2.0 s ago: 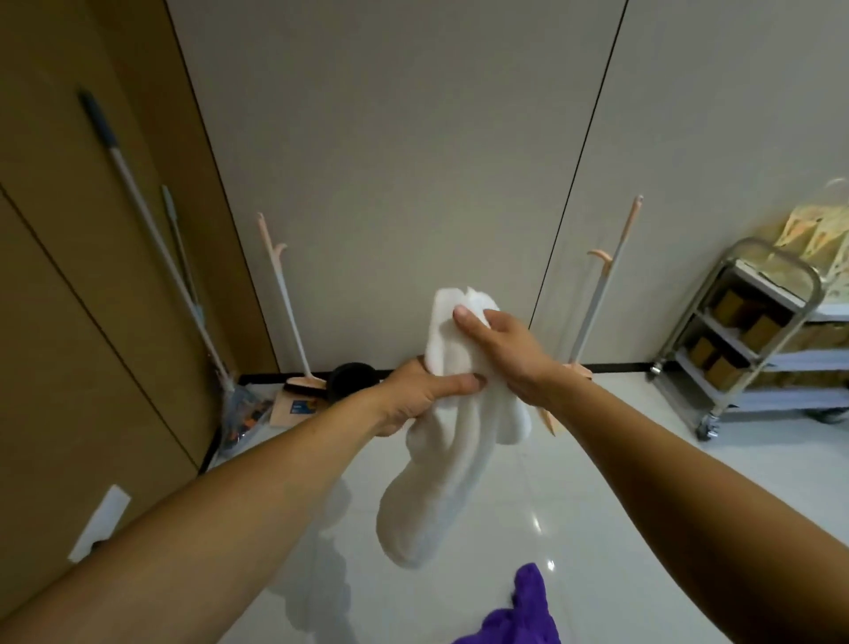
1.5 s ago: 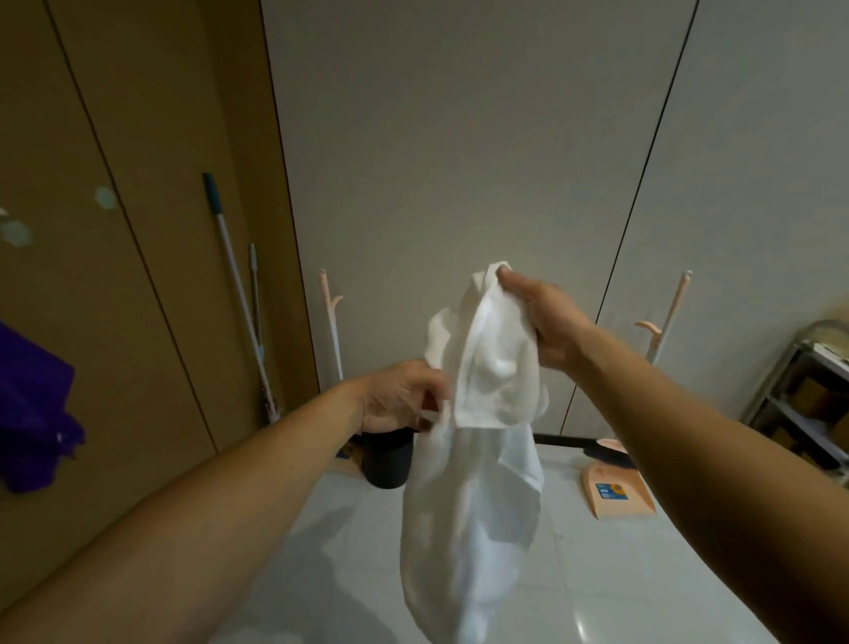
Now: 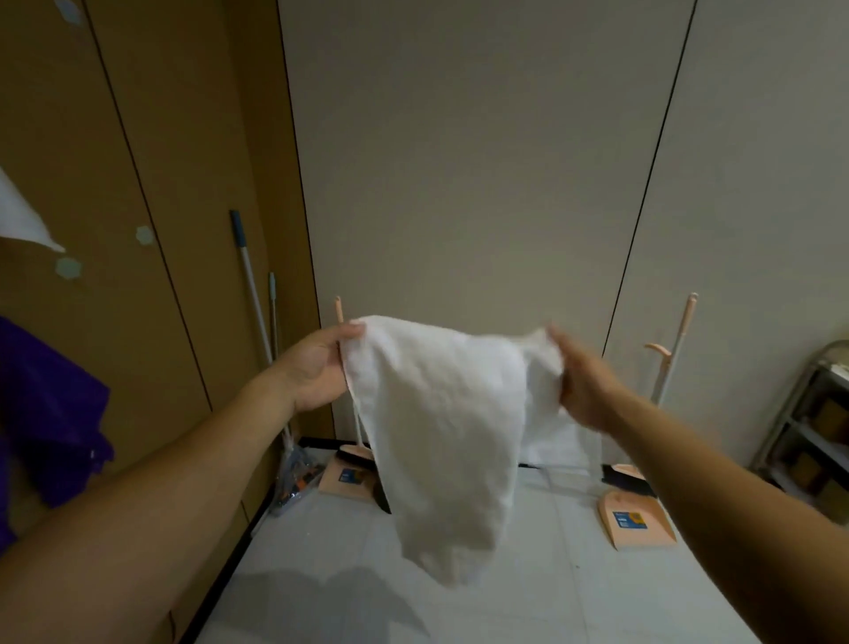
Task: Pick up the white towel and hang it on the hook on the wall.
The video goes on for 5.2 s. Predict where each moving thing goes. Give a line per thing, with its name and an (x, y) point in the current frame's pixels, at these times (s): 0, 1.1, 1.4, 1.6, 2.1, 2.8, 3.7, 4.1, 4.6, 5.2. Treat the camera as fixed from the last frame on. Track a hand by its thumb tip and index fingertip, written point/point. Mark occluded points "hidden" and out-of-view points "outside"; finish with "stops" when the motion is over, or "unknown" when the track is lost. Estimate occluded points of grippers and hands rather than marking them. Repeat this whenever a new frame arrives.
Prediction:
white towel: (454, 432) (449, 436) (427, 432) (422, 452) (425, 481) (446, 487) (245, 373) (202, 355) (181, 263) (86, 175)
left hand: (371, 333)/(385, 333) (330, 338)/(334, 340) (319, 346)/(320, 343) (307, 349)/(308, 339) (320, 384)/(324, 394) (316, 426)/(308, 431) (138, 284)/(157, 295) (139, 259)/(147, 272) (104, 166)/(97, 169) (10, 44)/(8, 50)
right hand: (540, 332)/(518, 358) (552, 380)/(544, 364) (538, 346)/(533, 360) (523, 364)/(546, 372) (540, 381)/(536, 381) (507, 395)/(513, 387) (267, 298)/(277, 295) (213, 248)/(227, 259) (163, 176)/(166, 179) (72, 58)/(85, 74)

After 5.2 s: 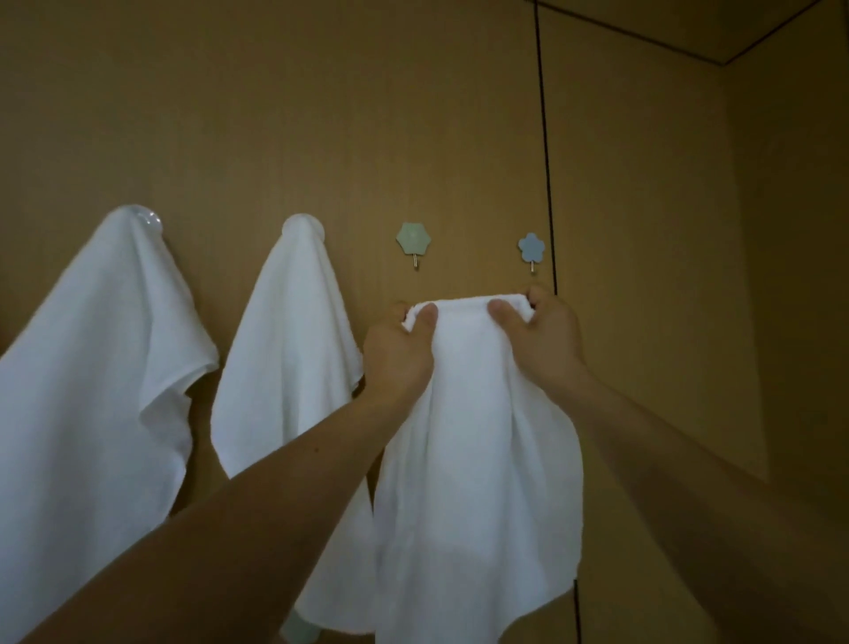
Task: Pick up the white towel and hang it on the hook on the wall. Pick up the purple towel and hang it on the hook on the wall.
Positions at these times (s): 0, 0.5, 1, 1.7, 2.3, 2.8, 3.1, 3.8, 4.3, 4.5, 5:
white towel: (475, 465) (444, 398) (436, 405) (427, 413) (424, 422) (432, 428) (439, 436) (428, 432) (428, 432) hidden hidden
left hand: (427, 301)/(429, 309) (387, 231)/(370, 234) (404, 300)/(371, 291) (438, 277)/(427, 256) (426, 280)/(416, 268) (450, 338)/(431, 334) (459, 395)/(414, 379) outside unknown
right hand: (496, 302)/(511, 319) (443, 238)/(450, 251) (435, 281)/(462, 263) (417, 296)/(420, 277) (423, 289)/(430, 297) (444, 344)/(435, 333) (458, 382)/(460, 384) outside unknown

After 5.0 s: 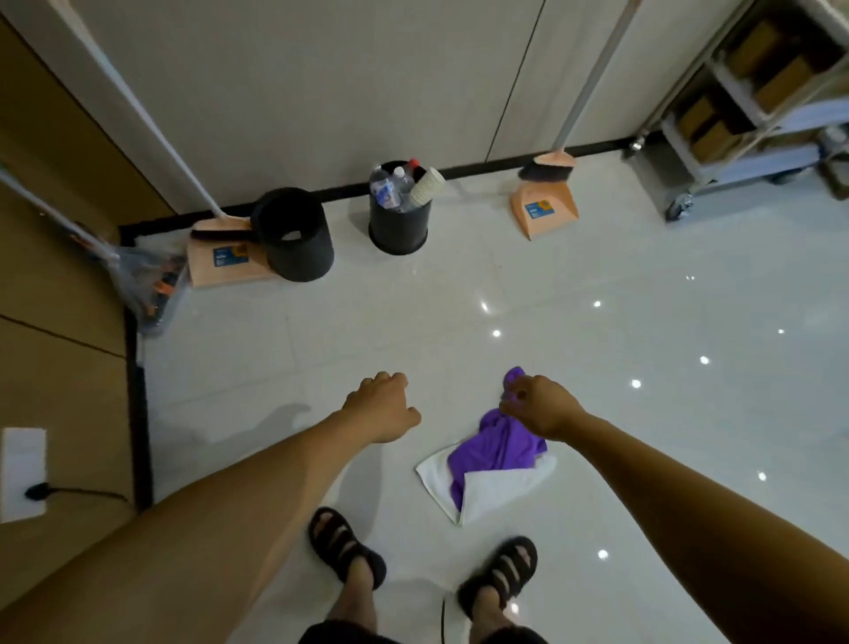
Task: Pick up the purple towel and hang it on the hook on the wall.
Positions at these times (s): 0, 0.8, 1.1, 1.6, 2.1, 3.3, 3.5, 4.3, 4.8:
purple towel: (508, 432) (508, 432) (504, 426) (542, 400) (699, 345) outside outside (838, 300) (826, 219)
left hand: (416, 409)/(401, 381) (459, 459)/(452, 451) (458, 455)/(452, 448) (504, 436)/(499, 420) (589, 330)/(581, 322) outside outside outside unknown
right hand: (500, 406)/(507, 396) (487, 451)/(491, 446) (484, 445)/(489, 444) (516, 418)/(515, 418) (660, 251)/(648, 246) outside outside unknown

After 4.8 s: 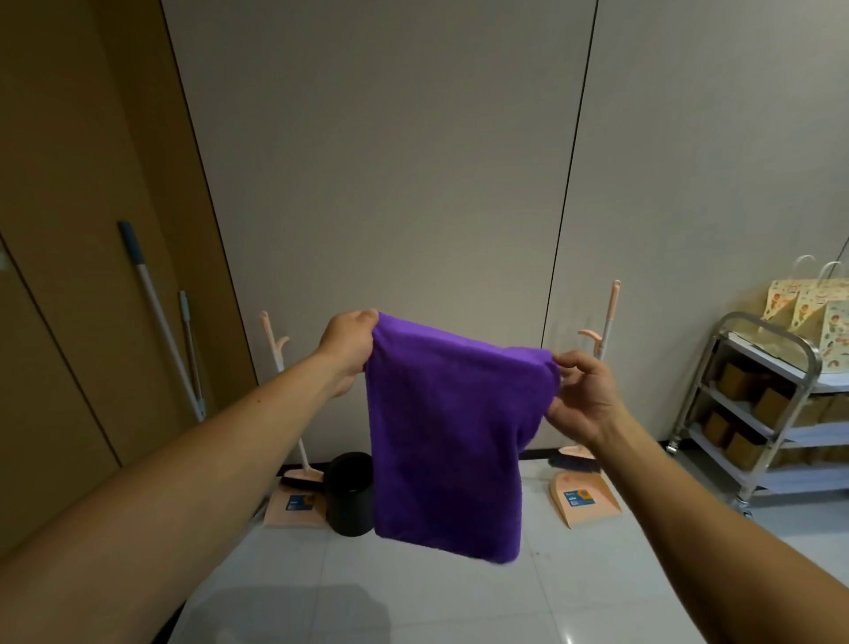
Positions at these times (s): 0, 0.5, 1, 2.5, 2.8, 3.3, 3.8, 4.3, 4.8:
purple towel: (451, 438) (412, 452) (413, 465) (446, 456) (429, 472) (360, 456) (183, 394) (95, 428) outside
left hand: (375, 311)/(387, 321) (354, 304)/(362, 319) (340, 310)/(353, 320) (333, 356)/(331, 348) (331, 384)/(334, 385) (249, 406)/(243, 409) (63, 352)/(48, 362) outside outside
right hand: (546, 364)/(545, 359) (537, 445)/(523, 449) (523, 473)/(541, 475) (536, 393)/(530, 360) (526, 408)/(521, 394) (409, 352)/(424, 374) (263, 318)/(261, 306) (82, 338)/(91, 343) outside

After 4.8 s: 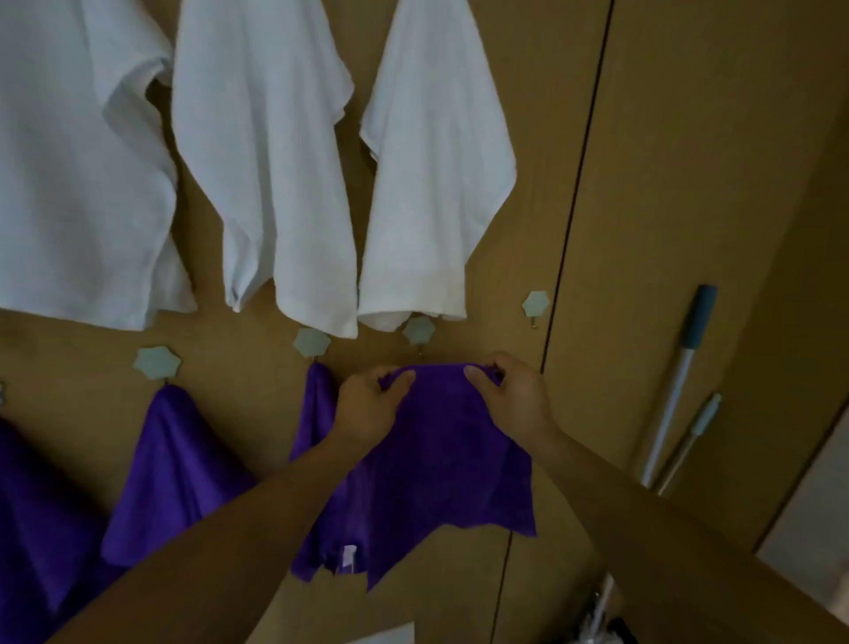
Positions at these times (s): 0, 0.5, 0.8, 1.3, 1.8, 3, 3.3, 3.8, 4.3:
purple towel: (435, 458) (420, 441) (428, 459) (415, 464) (442, 470) (429, 448) stops
left hand: (409, 371)/(408, 385) (395, 369)/(385, 394) (417, 394)/(405, 416) (430, 398)/(416, 370) (418, 450)/(425, 428) (426, 456)/(404, 393) (427, 549)/(443, 483) outside unknown
right hand: (469, 367)/(472, 374) (440, 354)/(453, 361) (442, 377)/(461, 364) (423, 404)/(428, 373) (451, 414)/(447, 413) (479, 482)/(500, 436) (509, 582)/(547, 534) unknown

